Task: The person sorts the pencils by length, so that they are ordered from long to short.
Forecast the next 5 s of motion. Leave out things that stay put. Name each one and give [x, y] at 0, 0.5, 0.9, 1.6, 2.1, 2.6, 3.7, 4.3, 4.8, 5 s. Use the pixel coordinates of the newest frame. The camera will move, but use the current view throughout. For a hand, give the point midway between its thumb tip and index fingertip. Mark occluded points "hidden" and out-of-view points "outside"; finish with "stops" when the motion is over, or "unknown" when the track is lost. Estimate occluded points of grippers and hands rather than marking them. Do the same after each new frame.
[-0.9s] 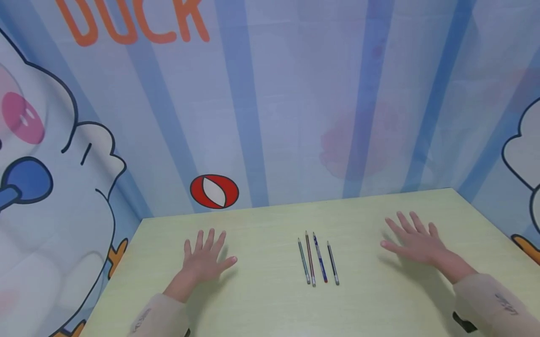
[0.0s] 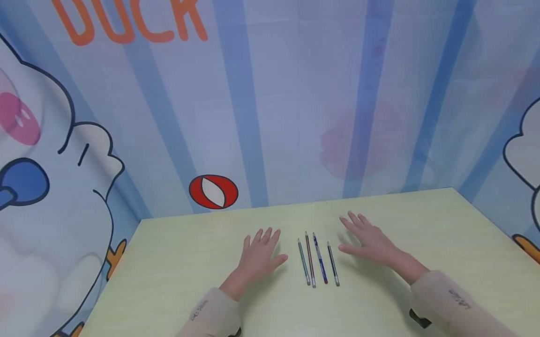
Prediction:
red striped pencil: [310, 259] [310, 259] [310, 259] [311, 260] [311, 259] [312, 259] [312, 251] [309, 248] [306, 252] [307, 253]
left hand: [281, 237] [300, 238] [305, 238] [308, 243] [310, 248] [310, 245] [308, 235] [306, 234] [304, 237] [304, 239]
right hand: [335, 227] [324, 228] [318, 231] [313, 238] [313, 241] [313, 243] [314, 233] [310, 233] [308, 237] [308, 238]

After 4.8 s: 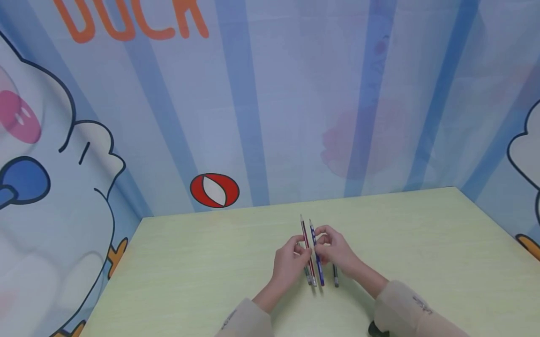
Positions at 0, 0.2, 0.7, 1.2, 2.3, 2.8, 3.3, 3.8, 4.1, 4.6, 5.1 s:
red striped pencil: [308, 251] [308, 252] [307, 255] [297, 257] [229, 271] [222, 281] stops
blue patterned pencil: [316, 253] [317, 254] [314, 257] [314, 262] [315, 267] [316, 267] [315, 269] [300, 269] [287, 268] [265, 274] [256, 278]
left hand: [306, 237] [306, 238] [306, 241] [295, 242] [234, 258] [228, 265] stops
right hand: [310, 236] [310, 238] [307, 239] [306, 243] [307, 247] [307, 248] [306, 250] [292, 250] [280, 248] [259, 255] [250, 260]

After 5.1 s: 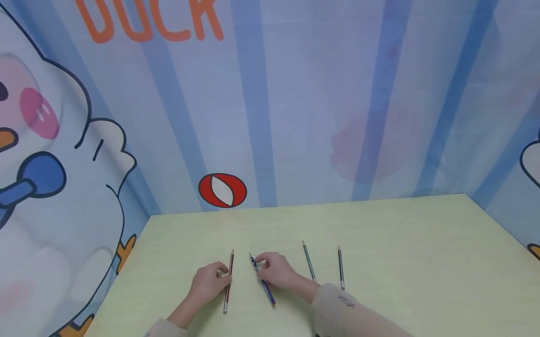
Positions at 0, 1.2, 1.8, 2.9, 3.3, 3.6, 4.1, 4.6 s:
blue patterned pencil: [262, 279] [244, 281] [241, 283] stops
left hand: [233, 267] [233, 266] [232, 266] [233, 266] [232, 268] [233, 267] [253, 252] [283, 247]
right hand: [257, 260] [242, 263] [242, 265] [239, 265] [242, 269] [251, 273] [276, 263] [301, 252]

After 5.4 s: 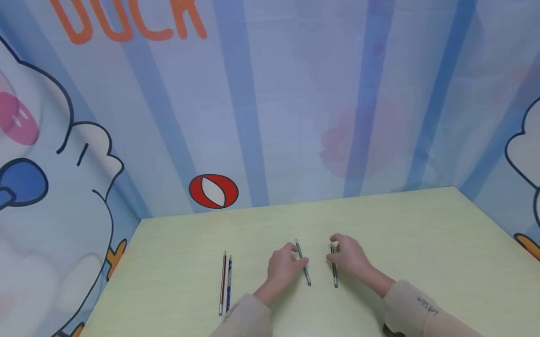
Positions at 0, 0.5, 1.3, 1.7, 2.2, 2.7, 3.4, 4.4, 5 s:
green pencil: [303, 262] [304, 262] [303, 262] [303, 261] [309, 252] [310, 254] [307, 258] [257, 264] [237, 273]
black striped pencil: [334, 265] [334, 265] [335, 265] [335, 262] [327, 249] [319, 253] [314, 260] stops
left hand: [300, 249] [301, 251] [299, 253] [301, 251] [305, 242] [307, 243] [304, 247] [258, 253] [240, 262]
right hand: [324, 242] [327, 246] [328, 248] [328, 245] [321, 235] [313, 238] [307, 245] stops

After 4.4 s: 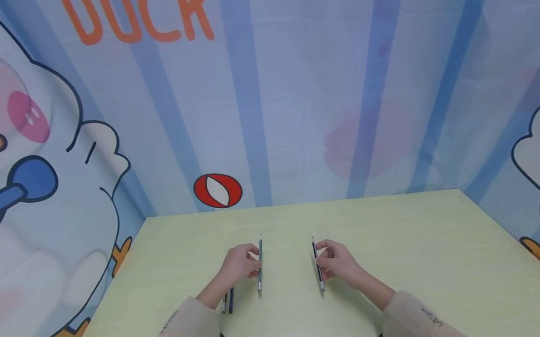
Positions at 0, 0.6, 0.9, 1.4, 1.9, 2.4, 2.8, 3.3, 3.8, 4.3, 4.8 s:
green pencil: [261, 263] [241, 271] [240, 276] [240, 279] [242, 281] stops
black striped pencil: [318, 264] [319, 264] [320, 264] [320, 265] [321, 265] [320, 266] [315, 265] [290, 264] [270, 272] [262, 282] [260, 285]
left hand: [261, 253] [243, 262] [241, 265] [243, 265] stops
right hand: [311, 248] [313, 248] [313, 248] [314, 249] [314, 249] [313, 250] [308, 249] [284, 249] [264, 255] [257, 266] [256, 270]

